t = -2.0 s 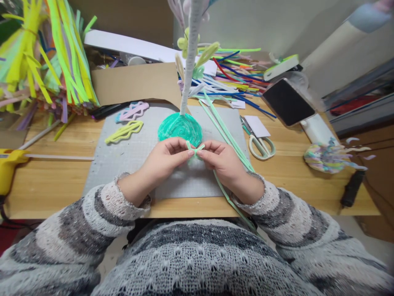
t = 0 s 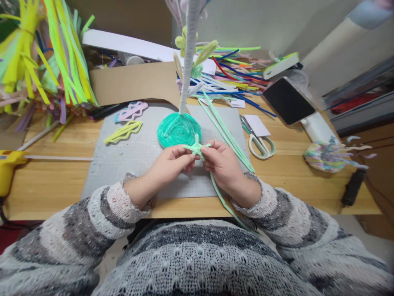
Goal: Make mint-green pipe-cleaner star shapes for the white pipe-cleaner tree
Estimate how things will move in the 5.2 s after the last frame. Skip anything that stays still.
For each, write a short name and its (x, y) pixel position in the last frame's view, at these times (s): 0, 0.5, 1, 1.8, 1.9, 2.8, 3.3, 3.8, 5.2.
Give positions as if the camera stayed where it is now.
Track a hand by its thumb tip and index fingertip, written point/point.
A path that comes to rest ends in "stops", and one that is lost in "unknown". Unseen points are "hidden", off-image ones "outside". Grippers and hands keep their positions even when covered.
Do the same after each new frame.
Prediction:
mint-green pipe-cleaner star with long tail: (196, 148) (193, 152) (194, 151) (195, 151) (195, 151) (193, 152) (194, 151) (194, 151) (193, 159)
left hand: (198, 158)/(197, 161) (190, 155)/(185, 162) (190, 156)/(191, 162) (192, 156)/(188, 165) (194, 155)/(191, 160) (193, 151)/(186, 150) (196, 154)/(184, 150) (197, 156)/(190, 154) (198, 164)/(193, 161)
right hand: (200, 147)/(206, 151) (194, 154)/(198, 159) (196, 151)/(196, 161) (196, 152)/(198, 162) (196, 152)/(198, 161) (201, 148)/(197, 157) (196, 157)/(198, 155) (195, 154)/(200, 154) (202, 158)/(195, 160)

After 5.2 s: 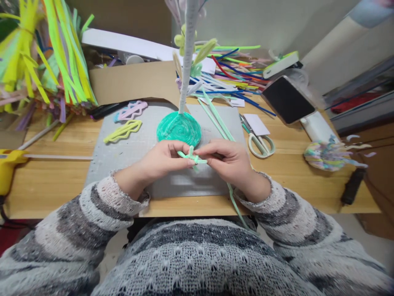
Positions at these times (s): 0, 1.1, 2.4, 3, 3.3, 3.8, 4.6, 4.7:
mint-green pipe-cleaner star with long tail: (192, 158) (192, 153) (193, 151) (193, 157) (193, 155) (192, 154) (187, 147) (187, 147)
left hand: (197, 162)/(193, 160) (198, 160)/(189, 154) (196, 152)/(188, 154) (197, 156)/(188, 159) (196, 153)/(187, 156) (195, 148)/(189, 150) (195, 151)/(185, 150) (196, 150)/(185, 150)
right hand: (201, 156)/(194, 158) (194, 154)/(196, 155) (193, 151)/(200, 152) (193, 154)/(199, 157) (194, 153)/(199, 155) (194, 152)/(198, 154) (195, 155)/(194, 157) (195, 156)/(192, 158)

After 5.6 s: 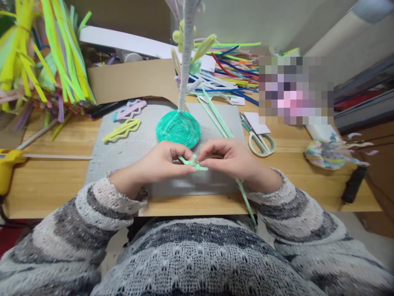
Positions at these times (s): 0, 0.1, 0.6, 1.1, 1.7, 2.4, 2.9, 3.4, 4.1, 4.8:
mint-green pipe-cleaner star with long tail: (193, 164) (193, 164) (193, 148) (190, 150) (191, 149) (192, 148) (188, 146) (192, 159) (192, 150) (192, 148)
left hand: (196, 171)/(192, 169) (196, 171)/(192, 167) (195, 153)/(185, 153) (198, 159)/(182, 154) (196, 154)/(189, 150) (196, 151)/(187, 150) (196, 150)/(187, 149) (192, 162)/(190, 163) (195, 153)/(186, 153) (195, 154)/(186, 152)
right hand: (199, 164)/(198, 164) (199, 164)/(198, 163) (198, 152)/(197, 151) (193, 153)/(196, 151) (199, 147)/(197, 150) (193, 150)/(196, 150) (194, 149)/(199, 151) (198, 162)/(197, 165) (195, 152)/(195, 151) (192, 153)/(197, 155)

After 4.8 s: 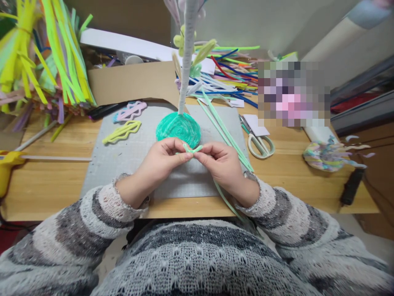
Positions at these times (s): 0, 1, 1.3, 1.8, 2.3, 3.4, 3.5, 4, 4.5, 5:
left hand: (195, 156)/(186, 154) (195, 154)/(188, 150) (197, 151)/(187, 149) (191, 156)/(188, 155) (196, 155)/(185, 156) (191, 146)/(186, 153) (192, 148)/(185, 155) (197, 157)/(194, 152) (193, 149)/(186, 148) (192, 145)/(188, 149)

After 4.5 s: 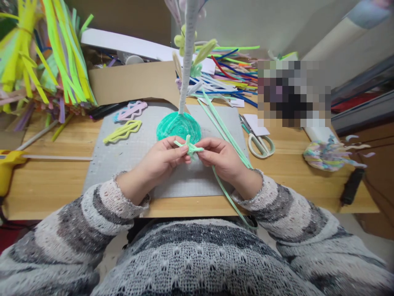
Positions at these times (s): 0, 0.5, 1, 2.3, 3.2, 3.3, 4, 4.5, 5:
left hand: (193, 149)/(186, 148) (192, 145)/(189, 149) (195, 149)/(187, 153) (196, 154)/(186, 156) (193, 146)/(189, 145) (192, 145)/(188, 144) (195, 150)/(186, 145) (195, 160)/(190, 158) (196, 160)/(189, 156)
right hand: (198, 153)/(195, 149) (196, 148)/(201, 153) (195, 152)/(195, 156) (194, 156)/(198, 155) (200, 149)/(198, 148) (197, 153)/(197, 148) (196, 153)/(195, 157) (198, 158)/(194, 162) (201, 155)/(194, 158)

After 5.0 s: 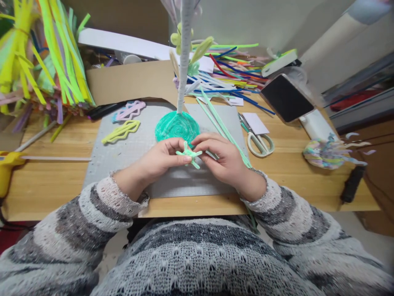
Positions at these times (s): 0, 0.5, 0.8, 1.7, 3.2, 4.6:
mint-green pipe-cleaner star with long tail: (190, 155) (188, 149) (187, 150) (188, 147) (185, 145) (188, 151)
left hand: (195, 160)/(187, 155) (194, 155)/(185, 152) (195, 157)/(184, 153) (189, 148)/(183, 146) (193, 150)/(182, 146) (194, 158)/(185, 153)
right hand: (200, 155)/(193, 157) (190, 153)/(195, 152) (191, 153)/(196, 154) (193, 153)/(197, 150) (194, 153)/(196, 158) (193, 156)/(197, 157)

